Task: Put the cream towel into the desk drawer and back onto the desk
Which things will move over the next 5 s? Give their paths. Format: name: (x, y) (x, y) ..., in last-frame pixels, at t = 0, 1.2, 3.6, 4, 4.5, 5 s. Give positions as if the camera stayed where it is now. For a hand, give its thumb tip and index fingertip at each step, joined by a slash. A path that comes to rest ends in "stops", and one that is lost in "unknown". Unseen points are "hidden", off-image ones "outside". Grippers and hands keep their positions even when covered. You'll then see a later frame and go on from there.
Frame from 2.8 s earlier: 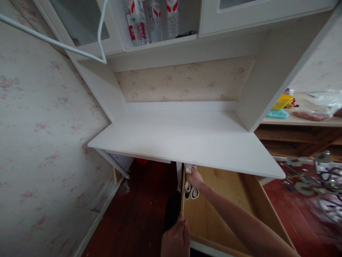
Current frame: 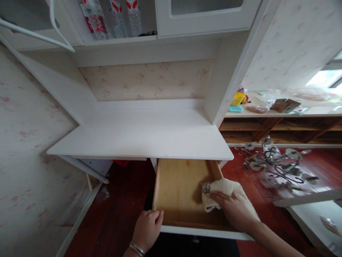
cream towel: (224, 195) (205, 180) hidden (205, 166) (169, 164) (182, 168)
wooden drawer with white front: (192, 196) (194, 197) (185, 161) stops
left hand: (162, 210)/(161, 224) (163, 230)/(163, 219) (159, 146)/(159, 141) stops
right hand: (228, 205)/(209, 195) (203, 175)/(196, 173) unknown

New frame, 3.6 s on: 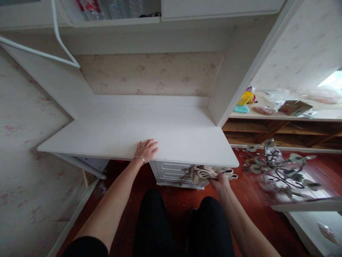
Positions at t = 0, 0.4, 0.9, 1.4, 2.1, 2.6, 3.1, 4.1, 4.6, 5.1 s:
cream towel: hidden (206, 172) (168, 169) (181, 173) (196, 177) (201, 175) (208, 173) hidden hidden (207, 173)

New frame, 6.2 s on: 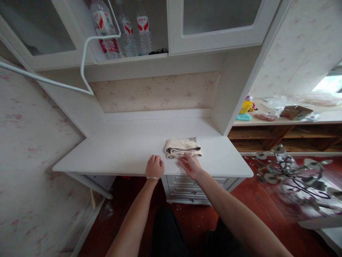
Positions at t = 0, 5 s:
right hand: (185, 153)/(186, 151) (201, 192)/(197, 181)

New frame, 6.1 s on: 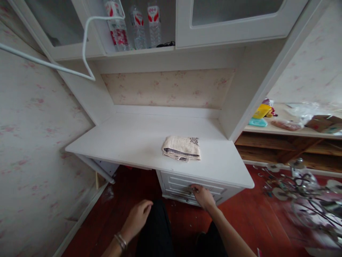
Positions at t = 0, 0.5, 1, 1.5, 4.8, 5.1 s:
cream towel: (182, 148) (185, 148) (183, 147) (182, 147) (217, 241) (217, 242)
wooden drawer with white front: (192, 184) (198, 200) (198, 212) (197, 222) (201, 227) (201, 227)
left hand: (150, 207)/(155, 206) (176, 159)/(180, 146) (174, 151)/(180, 149) (174, 153)/(179, 149) outside outside
right hand: (195, 190)/(191, 188) (196, 228)/(192, 230) outside/(191, 256) outside outside outside

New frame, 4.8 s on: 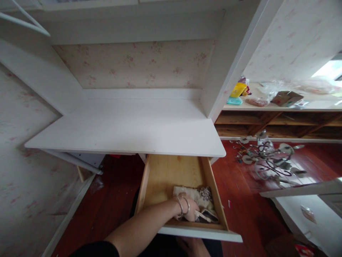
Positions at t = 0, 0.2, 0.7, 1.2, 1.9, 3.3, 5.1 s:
cream towel: (195, 203) (195, 203) (171, 204) (167, 187) (170, 165) (193, 203) (166, 182)
left hand: (192, 222)/(194, 220) (189, 216)/(193, 215) (159, 214)/(167, 216) (159, 194)/(167, 190) (162, 171)/(171, 164) (186, 221)/(191, 220) (160, 184)/(162, 184)

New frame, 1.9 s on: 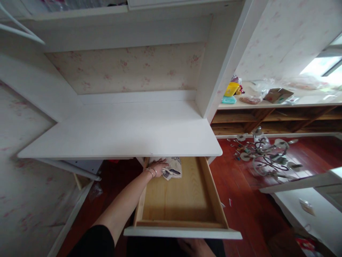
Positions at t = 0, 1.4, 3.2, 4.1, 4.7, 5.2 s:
cream towel: (168, 167) (192, 203) (164, 184) (187, 167) (191, 186) (178, 205)
left hand: (160, 173)/(169, 166) (186, 223)/(191, 221) (159, 187)/(161, 187) (186, 174)/(193, 167) (187, 199)/(193, 199) (173, 219)/(177, 220)

